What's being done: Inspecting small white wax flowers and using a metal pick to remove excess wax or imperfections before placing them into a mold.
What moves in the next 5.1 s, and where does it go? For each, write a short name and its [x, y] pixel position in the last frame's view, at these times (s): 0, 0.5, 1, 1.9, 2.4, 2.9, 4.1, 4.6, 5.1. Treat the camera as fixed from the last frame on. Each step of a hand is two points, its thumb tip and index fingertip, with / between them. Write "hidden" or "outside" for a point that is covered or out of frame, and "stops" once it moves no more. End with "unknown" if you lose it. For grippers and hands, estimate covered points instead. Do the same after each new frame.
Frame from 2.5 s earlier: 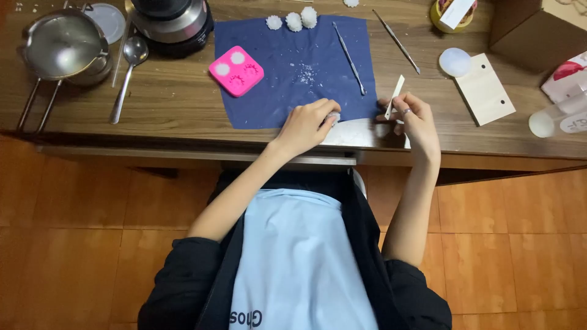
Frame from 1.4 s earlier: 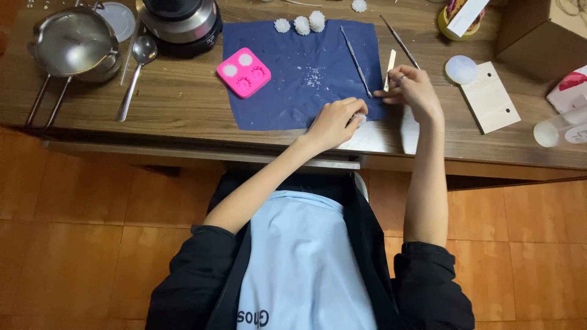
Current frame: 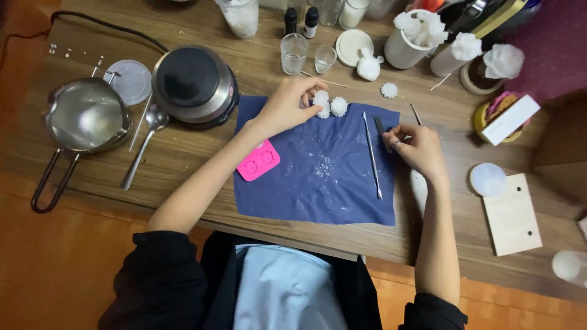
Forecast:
white wax flower: [320, 97] [324, 101] [322, 103] [316, 106] [290, 98] [320, 100] [330, 123] [318, 115] [316, 111]
white wax flower: [389, 90] [389, 90] [389, 90] [388, 90] [388, 92] [393, 92] [403, 136] [401, 141] hidden
left hand: [319, 109]/[327, 88] [325, 113]/[325, 94] [325, 116]/[324, 93] [319, 118]/[323, 95] [294, 108]/[293, 92] [320, 109]/[323, 92] [331, 124]/[329, 117] [321, 123]/[321, 112] [316, 120]/[320, 103]
right hand: [386, 136]/[388, 139] [390, 132]/[400, 129] [387, 96]/[405, 78] [382, 96]/[394, 85] [381, 100]/[395, 85] [388, 96]/[392, 86] [384, 125]/[390, 124] [376, 134]/[383, 133] [377, 138]/[380, 134]

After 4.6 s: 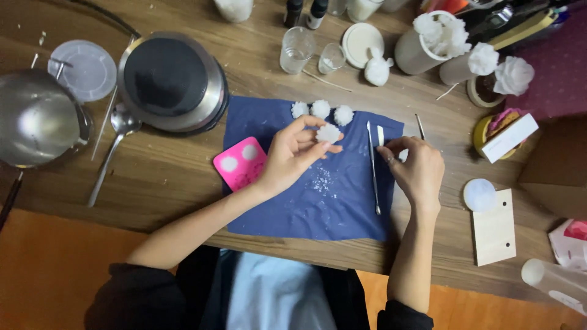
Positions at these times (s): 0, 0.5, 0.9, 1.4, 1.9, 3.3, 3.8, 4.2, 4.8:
flat metal blade: [382, 140] [382, 142] [380, 142] [378, 143] hidden [356, 182] [352, 182] [354, 182] [359, 180]
white wax flower: [327, 135] [325, 131] [326, 129] [324, 135] [329, 149] [340, 180] stops
left hand: [331, 145]/[330, 130] [325, 141]/[331, 121] [323, 136]/[333, 126] [329, 148]/[326, 121] [337, 158]/[338, 135] [347, 191]/[352, 172] [347, 196]/[354, 172] stops
right hand: [380, 148]/[388, 148] [380, 150]/[384, 147] [385, 149]/[389, 147] [382, 149]/[384, 147] [389, 150]/[389, 152] [359, 182]/[353, 186] [358, 181]/[352, 188] [359, 181]/[353, 187] [363, 180]/[357, 185]

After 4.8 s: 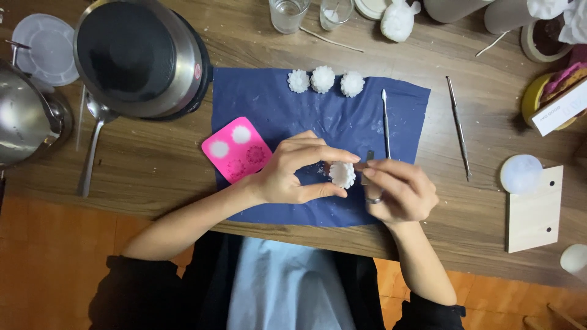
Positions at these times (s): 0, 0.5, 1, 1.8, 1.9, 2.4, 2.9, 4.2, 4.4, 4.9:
flat metal blade: [370, 160] hidden hidden hidden hidden hidden [354, 153] [447, 222] [420, 217] [379, 224]
white wax flower: [342, 174] [342, 174] [343, 175] [343, 174] [344, 176] [341, 170] [333, 140] [211, 199] [223, 193] [232, 183]
left hand: [348, 194]/[357, 160] [347, 193]/[358, 158] [348, 193]/[359, 158] [348, 191]/[360, 157] [349, 192]/[361, 159] [346, 178]/[358, 154] [333, 143]/[349, 128] [227, 199]/[206, 190] [237, 197]/[220, 188] [248, 189]/[232, 177]
right hand: [370, 168]/[363, 174] [360, 169]/[356, 169] [361, 170]/[357, 168] [355, 171]/[352, 171] [354, 174]/[353, 175] [361, 171]/[364, 168] [365, 148]/[364, 151] [465, 214]/[450, 225] [440, 212]/[427, 220] [396, 215]/[392, 218]

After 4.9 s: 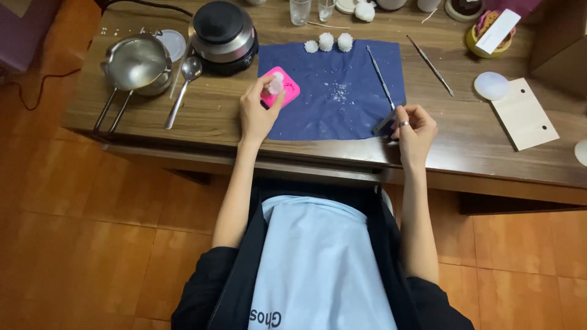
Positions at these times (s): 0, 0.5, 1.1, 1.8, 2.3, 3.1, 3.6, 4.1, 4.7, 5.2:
flat metal blade: [387, 122] [388, 117] [389, 117] [388, 117] [383, 115] [392, 110] [385, 109] [384, 110] [407, 84] [384, 24]
white wax flower: [274, 85] [276, 84] [276, 87] [278, 89] [278, 89] [275, 88] [275, 89] [276, 90] [296, 71] [328, 24]
left hand: [285, 93]/[274, 78] [285, 93]/[277, 77] [287, 94]/[278, 79] [288, 96]/[278, 81] [287, 98]/[278, 81] [280, 97]/[276, 75] [282, 98]/[277, 77] [283, 97]/[278, 78] [301, 82]/[302, 59] [333, 26]/[335, 7]
right hand: [397, 106]/[395, 112] [397, 107]/[395, 111] [394, 109]/[395, 114] [393, 111]/[395, 113] [377, 122]/[381, 121] [392, 113]/[391, 114] [384, 114]/[384, 115] [383, 117]/[384, 118] [397, 94]/[399, 95] [383, 25]/[381, 30]

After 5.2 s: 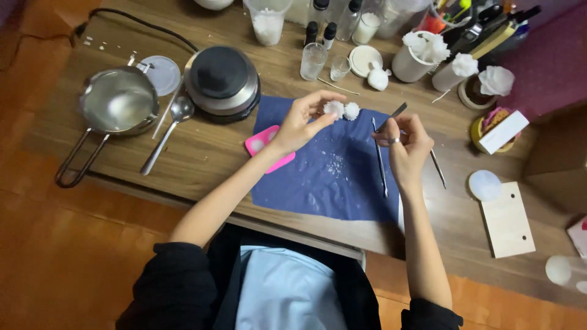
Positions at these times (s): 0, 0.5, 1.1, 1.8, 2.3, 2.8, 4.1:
flat metal blade: [392, 117] [378, 127] [364, 138] [362, 140] [360, 142] [361, 144] hidden
white wax flower: [334, 110] [341, 117] [345, 133] [347, 137] [348, 139] [351, 148] [338, 126]
left hand: [339, 115]/[345, 95] [346, 119]/[349, 106] [346, 134]/[349, 125] [348, 137]/[350, 130] [350, 141]/[353, 132] [352, 148]/[355, 142] [342, 124]/[343, 128]
right hand: [390, 119]/[388, 121] [381, 127]/[383, 127] [362, 141]/[361, 143] [361, 144]/[358, 146] [361, 146]/[356, 149] [363, 146]/[360, 150] [352, 169]/[344, 144]

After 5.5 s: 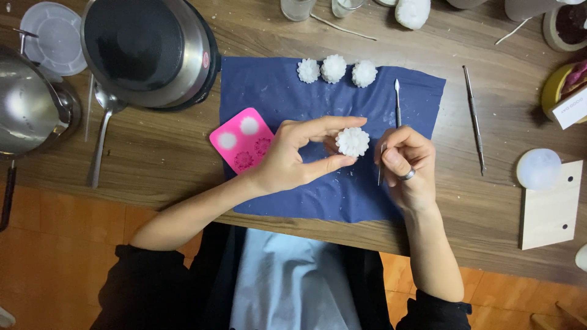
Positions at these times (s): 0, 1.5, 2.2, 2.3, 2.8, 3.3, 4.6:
flat metal blade: [381, 164] [406, 151] [382, 150] [379, 151] stops
white wax flower: [352, 142] [360, 128] [343, 130] [346, 132] [355, 128] [353, 130] [345, 133]
left hand: [352, 160]/[364, 121] [351, 134]/[361, 115] [348, 146]/[347, 115] [350, 148]/[353, 121] [349, 145]/[359, 112] [348, 147]/[363, 115] [350, 135]/[349, 133]
right hand: [383, 150]/[385, 149] [418, 133]/[412, 131] [385, 130]/[384, 131] [382, 133]/[382, 135] stops

